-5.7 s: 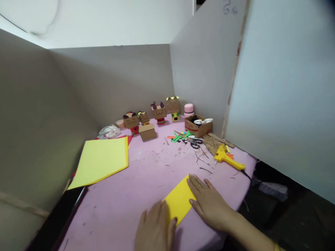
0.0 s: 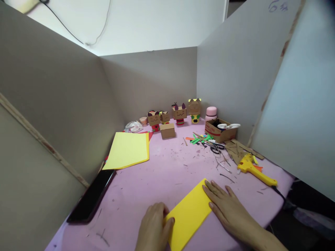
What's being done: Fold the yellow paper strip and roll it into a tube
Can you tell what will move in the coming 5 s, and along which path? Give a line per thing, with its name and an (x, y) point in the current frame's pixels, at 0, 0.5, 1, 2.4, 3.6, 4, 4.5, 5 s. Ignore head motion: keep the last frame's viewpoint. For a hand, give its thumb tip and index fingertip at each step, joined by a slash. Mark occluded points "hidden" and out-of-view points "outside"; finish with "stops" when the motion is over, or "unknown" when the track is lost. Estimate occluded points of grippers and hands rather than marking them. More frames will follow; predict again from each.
yellow paper strip: (188, 214) (183, 208) (193, 216) (191, 212) (188, 203) (188, 202) (187, 200) (189, 207)
left hand: (167, 219)/(168, 215) (169, 221)/(164, 225) outside (184, 244)/(191, 238) (179, 215)/(182, 219) (180, 212)/(181, 217) (176, 208)/(181, 202) (178, 211)/(186, 193)
right hand: (211, 202)/(202, 188) (202, 239)/(192, 209) outside (213, 230)/(205, 230) (200, 191)/(197, 191) (192, 185)/(185, 181) (194, 195)/(187, 198) (202, 207)/(191, 208)

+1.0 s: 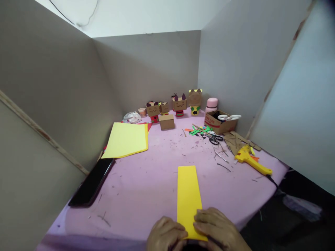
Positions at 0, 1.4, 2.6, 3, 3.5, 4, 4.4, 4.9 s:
yellow paper strip: (189, 201) (187, 198) (184, 189) (185, 188) (184, 187) (186, 193) (187, 190) (185, 185)
left hand: (184, 240)/(189, 242) (180, 225)/(186, 220) (175, 200)/(178, 204) (176, 198)/(178, 202) (173, 194)/(178, 189) (174, 196)/(182, 180) (171, 197)/(185, 186) (178, 192)/(186, 188)
right hand: (199, 240)/(195, 232) (208, 213)/(200, 213) (196, 178)/(193, 179) (189, 173)/(182, 169) (190, 183)/(184, 185) (198, 193)/(187, 194) (195, 191)/(189, 196) (191, 178)/(188, 184)

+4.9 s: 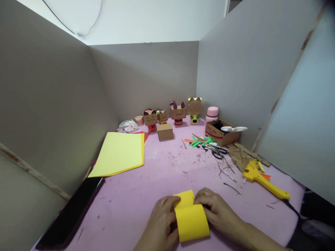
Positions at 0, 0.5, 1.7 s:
yellow paper strip: (191, 218) (189, 214) (186, 210)
left hand: (181, 227)/(191, 220) (186, 227)/(187, 205) (174, 202)/(177, 204)
right hand: (197, 207)/(193, 216) (194, 199)/(188, 197) (195, 199)/(192, 196)

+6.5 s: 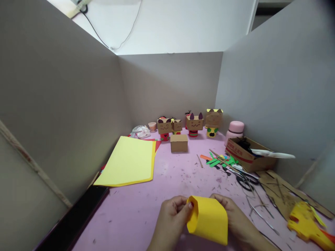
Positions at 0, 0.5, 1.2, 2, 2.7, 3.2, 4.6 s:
yellow paper strip: (208, 219) (208, 217) (200, 211) (205, 213) (211, 223) (207, 206) (201, 202)
left hand: (194, 201)/(199, 208) (190, 198)/(196, 215) (192, 196)/(197, 196) (189, 195)/(194, 206) (190, 218)/(201, 209) (188, 210)/(193, 194) (197, 200)/(197, 201)
right hand: (204, 207)/(210, 211) (203, 212)/(210, 212) (206, 198)/(210, 210) (205, 203)/(201, 204) (218, 204)/(213, 203) (217, 196)/(219, 210) (212, 201)/(205, 198)

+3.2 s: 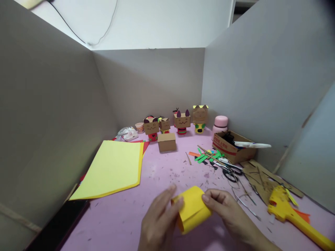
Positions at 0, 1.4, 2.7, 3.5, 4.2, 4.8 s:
yellow paper strip: (192, 208) (187, 205) (189, 209) (187, 205) (190, 206) (188, 203)
left hand: (173, 217)/(177, 199) (182, 204)/(183, 204) (180, 203)/(180, 217) (175, 199)/(174, 216) (189, 211)/(191, 218) (181, 205)/(185, 211)
right hand: (201, 197)/(205, 211) (197, 203)/(191, 200) (197, 200)/(201, 212) (196, 201)/(198, 210) (192, 212)/(186, 209) (198, 202)/(203, 210)

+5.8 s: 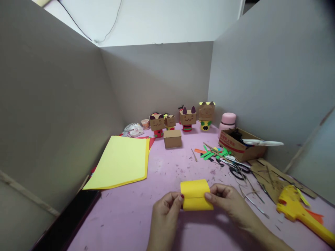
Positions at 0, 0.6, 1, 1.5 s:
left hand: (184, 196)/(187, 204) (182, 193)/(184, 198) stops
right hand: (205, 195)/(209, 201) (205, 187)/(205, 197) (205, 186)/(206, 197) (206, 184)/(208, 200)

